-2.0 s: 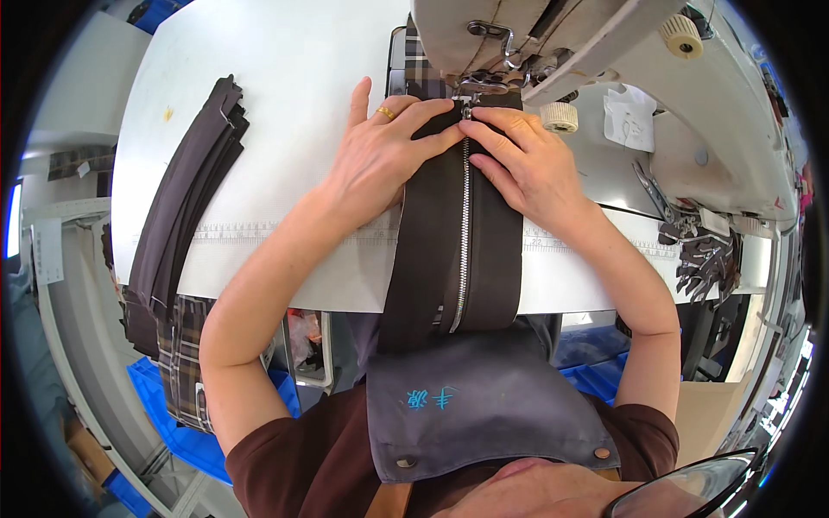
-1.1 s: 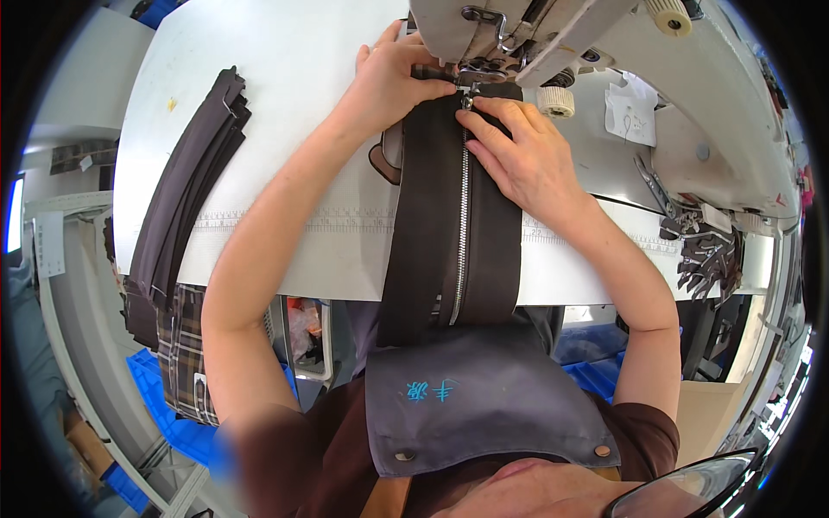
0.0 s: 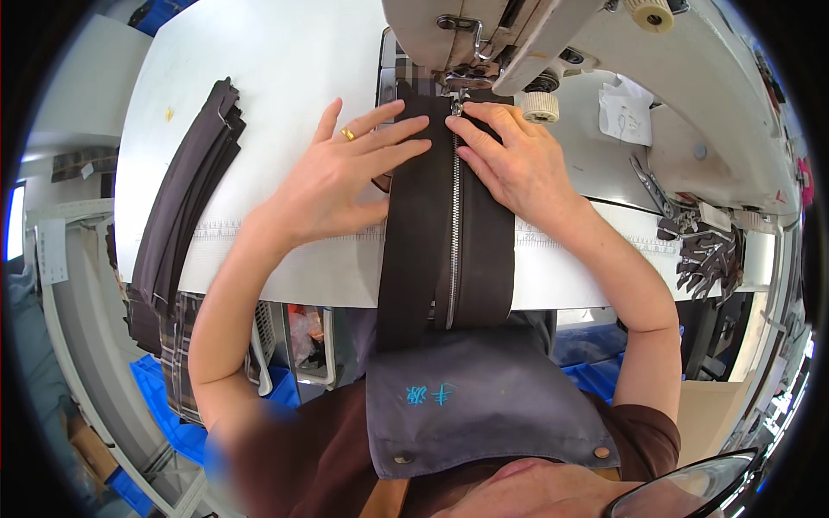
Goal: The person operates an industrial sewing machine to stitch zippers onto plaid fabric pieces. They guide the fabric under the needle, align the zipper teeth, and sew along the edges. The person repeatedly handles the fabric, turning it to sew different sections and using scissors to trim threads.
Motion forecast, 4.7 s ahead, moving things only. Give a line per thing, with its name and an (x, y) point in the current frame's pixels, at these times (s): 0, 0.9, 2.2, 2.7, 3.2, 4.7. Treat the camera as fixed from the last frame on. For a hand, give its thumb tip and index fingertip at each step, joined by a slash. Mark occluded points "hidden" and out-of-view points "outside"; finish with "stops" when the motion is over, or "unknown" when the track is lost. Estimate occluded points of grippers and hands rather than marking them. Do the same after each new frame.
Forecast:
left hand: (368, 176)/(422, 136) (401, 154)/(452, 123) (385, 148)/(449, 117) (394, 150)/(451, 116) (411, 152)/(448, 115) (396, 145)/(433, 126)
right hand: (463, 152)/(455, 122) (478, 121)/(493, 92) unknown

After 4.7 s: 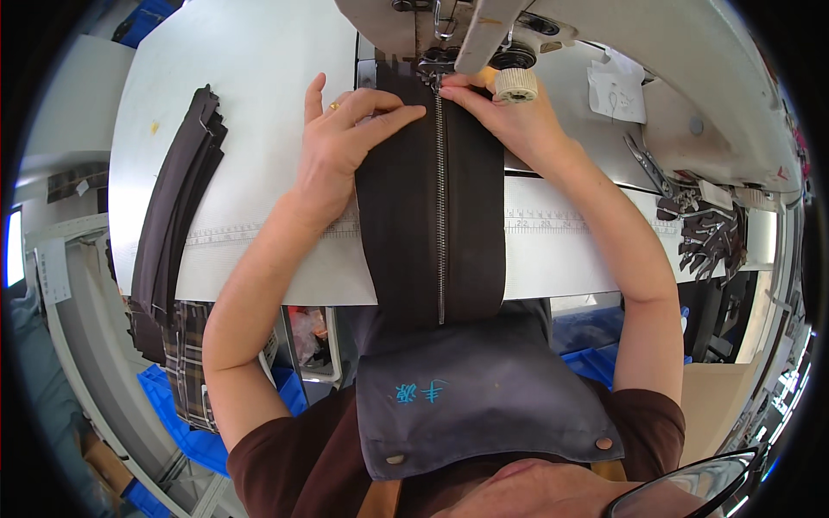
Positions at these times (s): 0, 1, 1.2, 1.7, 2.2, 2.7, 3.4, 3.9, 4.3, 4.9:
left hand: (380, 137)/(417, 115) (385, 141)/(421, 124) (384, 138)/(422, 121) (380, 121)/(422, 101) (393, 126)/(425, 101) (394, 267)/(413, 247) (387, 279)/(414, 251) (399, 271)/(429, 255) (398, 146)/(444, 127) (419, 151)/(426, 122)
right hand: (445, 93)/(448, 87) (448, 93)/(452, 80) (446, 96)/(456, 82) (487, 115)/(448, 84) (490, 118)/(466, 97) (479, 267)/(459, 241) (463, 297)/(447, 270) (463, 299)/(449, 270) (462, 305)/(441, 274) (463, 312)/(443, 278)

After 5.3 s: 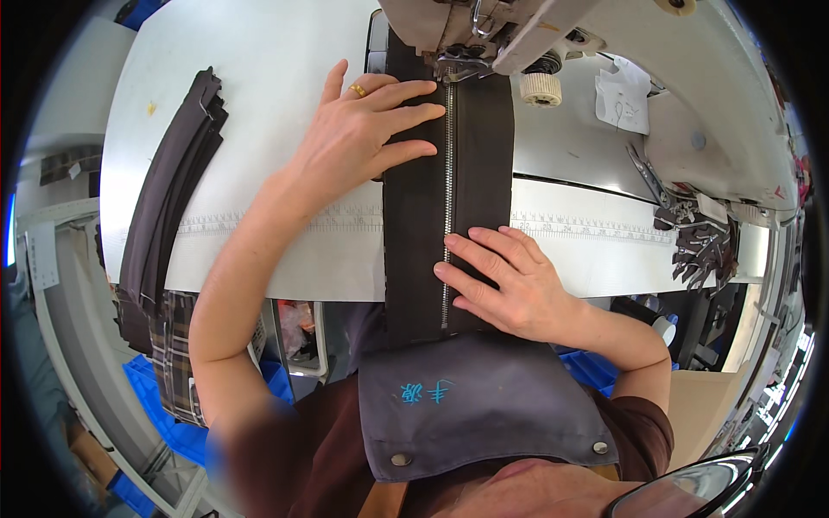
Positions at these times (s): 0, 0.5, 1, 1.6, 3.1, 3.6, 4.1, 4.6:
plaid fabric panel with dark lining strips and zipper: (448, 188) (449, 149) (446, 131) (441, 134) (445, 137) (446, 135) (441, 137) (439, 140)
left hand: (423, 150)/(434, 111) (426, 158)/(437, 112) (427, 152)/(438, 108) (421, 136)/(432, 105) (421, 109)/(428, 93) (420, 105)/(426, 92) (425, 112)/(430, 93) (426, 97)/(430, 84)
right hand: (461, 300)/(443, 266) (465, 279)/(443, 250) (476, 212)/(448, 187) (478, 130)/(455, 110) (471, 121)/(476, 120) (480, 138)/(481, 129) (462, 203)/(499, 183) (444, 99)/(455, 91)

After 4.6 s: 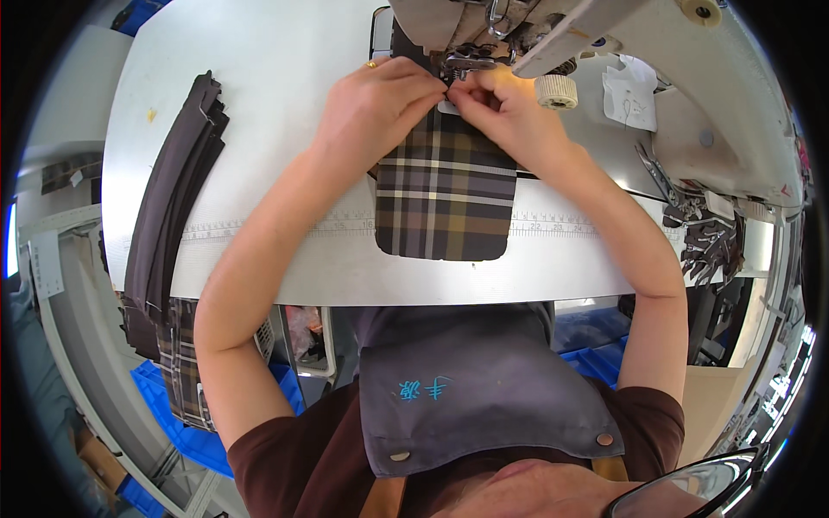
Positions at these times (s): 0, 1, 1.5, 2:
plaid fabric panel with dark lining strips and zipper: (447, 140) (442, 136) (418, 118) (432, 137)
left hand: (433, 97)/(436, 83) (430, 92)/(437, 81) (420, 83)/(431, 78) (430, 84)/(431, 77)
right hand: (451, 98)/(462, 90) (476, 125)/(464, 91) (430, 117)/(434, 105) (468, 165)/(462, 152)

